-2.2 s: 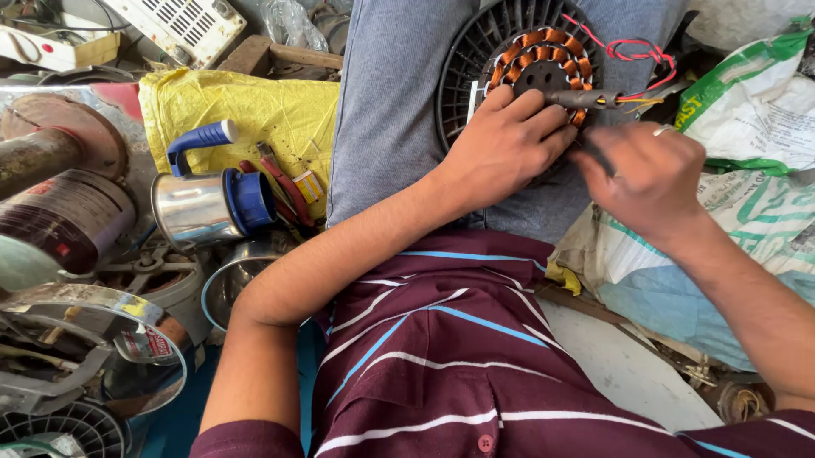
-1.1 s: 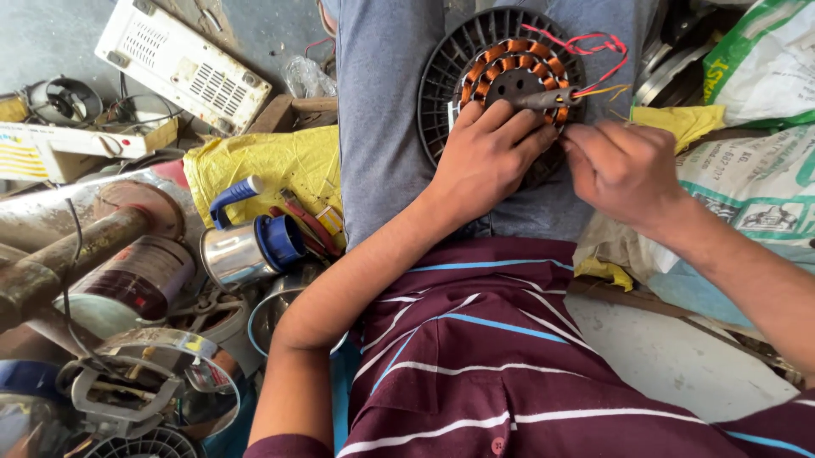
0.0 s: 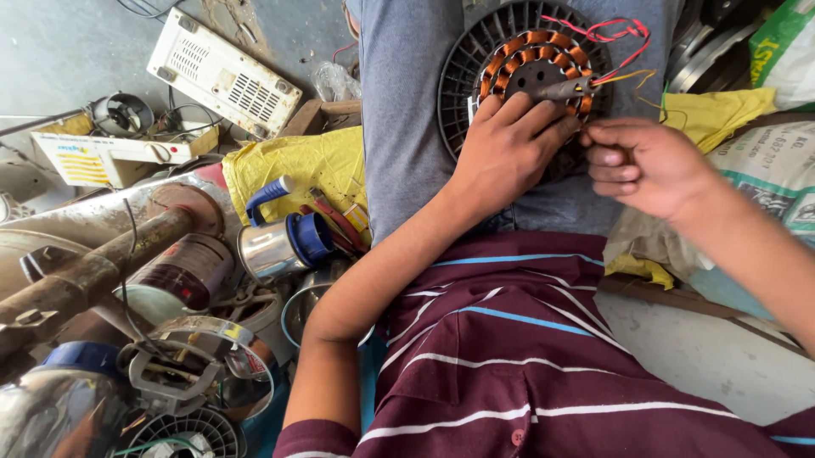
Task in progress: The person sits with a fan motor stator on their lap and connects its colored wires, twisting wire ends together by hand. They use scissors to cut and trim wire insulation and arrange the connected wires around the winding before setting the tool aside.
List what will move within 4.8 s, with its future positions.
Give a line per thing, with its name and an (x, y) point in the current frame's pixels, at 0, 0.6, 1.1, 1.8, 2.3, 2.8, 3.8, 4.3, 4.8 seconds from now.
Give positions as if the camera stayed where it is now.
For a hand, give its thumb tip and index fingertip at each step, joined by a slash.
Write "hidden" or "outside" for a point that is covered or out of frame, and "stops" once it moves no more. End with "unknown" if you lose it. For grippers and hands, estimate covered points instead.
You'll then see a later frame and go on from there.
fan motor stator with copper coils and wires: (536, 85) (530, 86) (532, 84) (550, 81) (558, 85) (558, 87) (549, 88) stops
left hand: (555, 144)/(575, 115) (546, 146)/(568, 118) (546, 142)/(569, 116) (559, 139)/(577, 110) (550, 142)/(580, 107) (551, 141)/(582, 113) (547, 145)/(578, 120) (548, 143)/(576, 118) (539, 141)/(570, 118)
right hand: (592, 133)/(593, 133) (592, 127)/(584, 142) (589, 135)/(583, 147) (589, 123)/(596, 124) (582, 128)/(592, 126) (581, 138)/(579, 131) (570, 137)/(576, 131) (565, 133)/(572, 134) (587, 130)/(586, 123)

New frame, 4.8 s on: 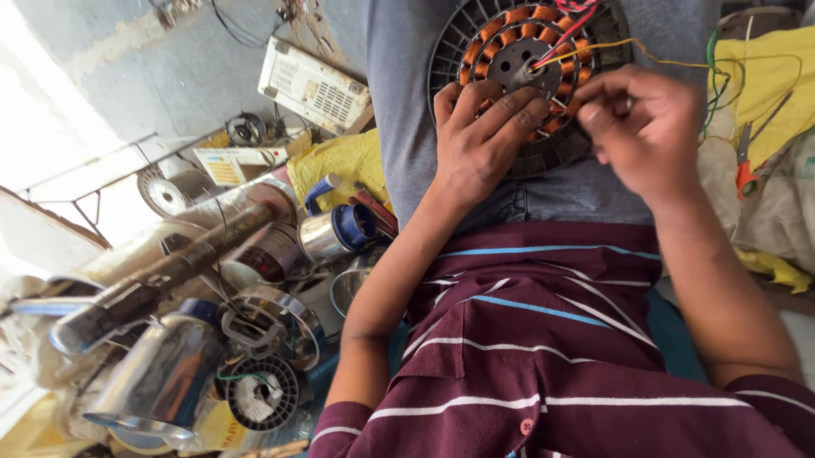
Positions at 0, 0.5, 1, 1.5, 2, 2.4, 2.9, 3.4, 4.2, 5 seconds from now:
left hand: (524, 125)/(545, 98) (527, 126)/(546, 101) (530, 131)/(543, 102) (533, 136)/(546, 105) (532, 133)/(545, 105) (533, 134)/(544, 105) (525, 131)/(524, 106) (517, 136)/(536, 120) (503, 125)/(518, 102) (499, 117)/(510, 102)
right hand: (582, 105)/(581, 98) (560, 113)/(560, 109) (551, 112)/(559, 106) (559, 118)/(564, 119) (545, 121)/(556, 113) (559, 115)/(556, 110) (545, 128)/(558, 100) (536, 122)/(538, 114) (515, 123)/(531, 115) (518, 125)/(530, 115)

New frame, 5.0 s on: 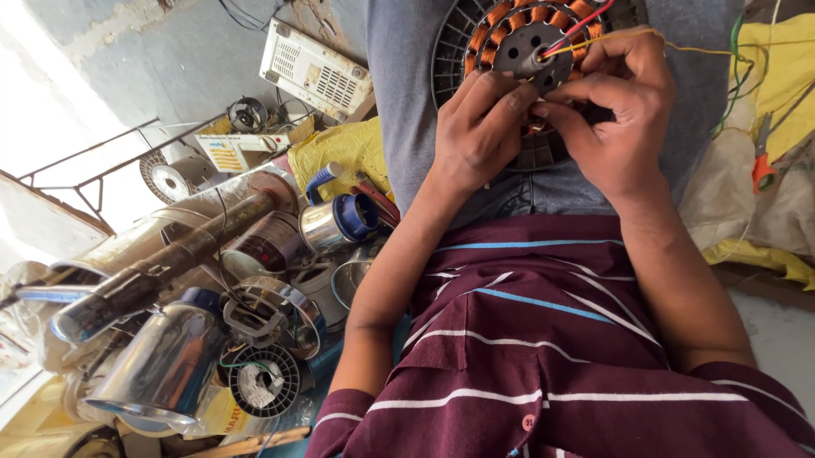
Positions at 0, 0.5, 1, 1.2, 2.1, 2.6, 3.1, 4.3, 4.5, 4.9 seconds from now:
fan motor stator with copper coils and wires: (534, 57) (534, 61) (527, 60) (527, 58) (526, 54) (525, 59) (526, 60) (516, 62) (522, 56) (527, 54)
left hand: (519, 103)/(533, 87) (524, 102)/(534, 93) (502, 102)/(498, 88) (511, 106)/(503, 86) (509, 105)/(500, 99) (509, 108)/(509, 98) (528, 121)/(540, 87) (504, 110)/(511, 71) (494, 69)/(488, 34) (564, 40)/outside
right hand: (538, 111)/(553, 101) (539, 106)/(556, 98) (545, 126)/(555, 97) (544, 121)/(554, 74) (564, 97)/(569, 98) (570, 129)/(574, 120) (556, 104)/(564, 82) (528, 107)/(548, 83) (535, 104)/(547, 96) (549, 88)/(563, 90)

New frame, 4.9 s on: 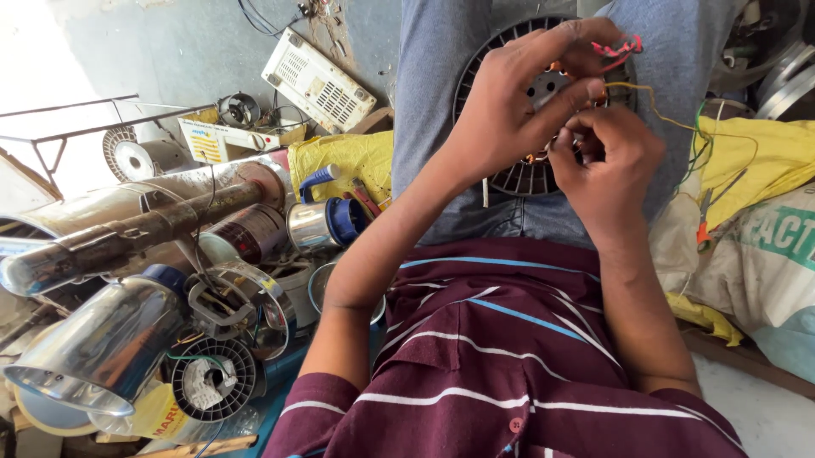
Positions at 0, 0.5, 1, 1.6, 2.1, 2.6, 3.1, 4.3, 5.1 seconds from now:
left hand: (598, 87)/(609, 30) (563, 156)/(558, 137) (546, 159)/(545, 145) (540, 168)/(531, 140) (529, 125)/(539, 82) (541, 164)/(566, 136) (522, 124)/(516, 102) (553, 149)/(572, 113) (568, 158)/(570, 117)
right hand: (561, 131)/(573, 134) (564, 122)/(584, 126) (565, 111)/(587, 109) (584, 143)/(596, 145) (526, 170)/(554, 156) (561, 161)/(566, 154) (532, 162)/(555, 147) (566, 156)/(577, 152) (580, 129)/(589, 132)

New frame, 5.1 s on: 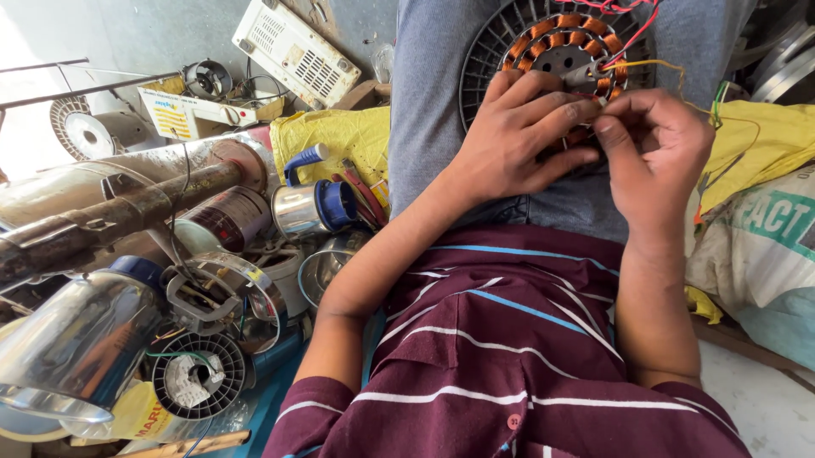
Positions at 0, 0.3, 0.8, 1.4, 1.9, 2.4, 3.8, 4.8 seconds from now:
fan motor stator with copper coils and wires: (564, 74) (562, 74) (555, 71) (550, 72) (541, 71) stops
orange-handled scissors: (699, 212) (699, 212) hidden hidden hidden hidden (610, 197) (598, 163)
left hand: (588, 148)/(596, 103) (575, 135)/(593, 103) (575, 130)/(584, 101) (561, 118)/(565, 99) (559, 128)/(564, 98) (554, 112)/(555, 94) (569, 117)/(577, 103) (573, 121)/(578, 106)
right hand: (599, 115)/(609, 118) (596, 112)/(607, 124) (585, 119)/(600, 107) (577, 122)/(597, 120) (574, 124)/(590, 123) (730, 175)/(727, 175) (607, 222)/(612, 189) (585, 196)/(594, 158)

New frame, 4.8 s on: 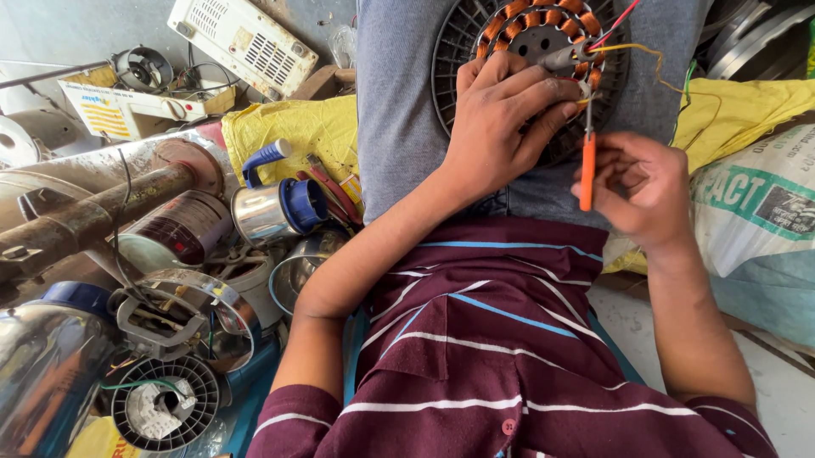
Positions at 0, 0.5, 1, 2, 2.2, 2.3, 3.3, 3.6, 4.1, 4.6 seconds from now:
fan motor stator with copper coils and wires: (539, 56) (539, 57) (543, 59) (547, 60) (548, 59) (548, 61) (554, 61) (547, 60) (542, 56) (531, 59)
orange-handled scissors: (588, 150) (582, 164) (583, 140) (578, 138) (580, 138) (586, 146) (628, 151) (628, 145) (626, 137) (615, 140)
left hand: (572, 110)/(576, 93) (568, 104)/(568, 90) (567, 115)/(566, 93) (569, 126)/(570, 110) (570, 126)/(568, 111) (570, 127)/(573, 110) (567, 128)/(563, 110) (570, 124)/(575, 109) (558, 114)/(564, 96) (549, 123)/(560, 99)
right hand: (578, 185)/(584, 145) (567, 195)/(584, 162) (583, 174)/(600, 135) (582, 165)/(596, 120) (586, 160)/(598, 128) (582, 167)/(596, 129) (592, 130)/(601, 104) (581, 119)/(597, 110) (592, 127)/(611, 109) (570, 118)/(580, 116)

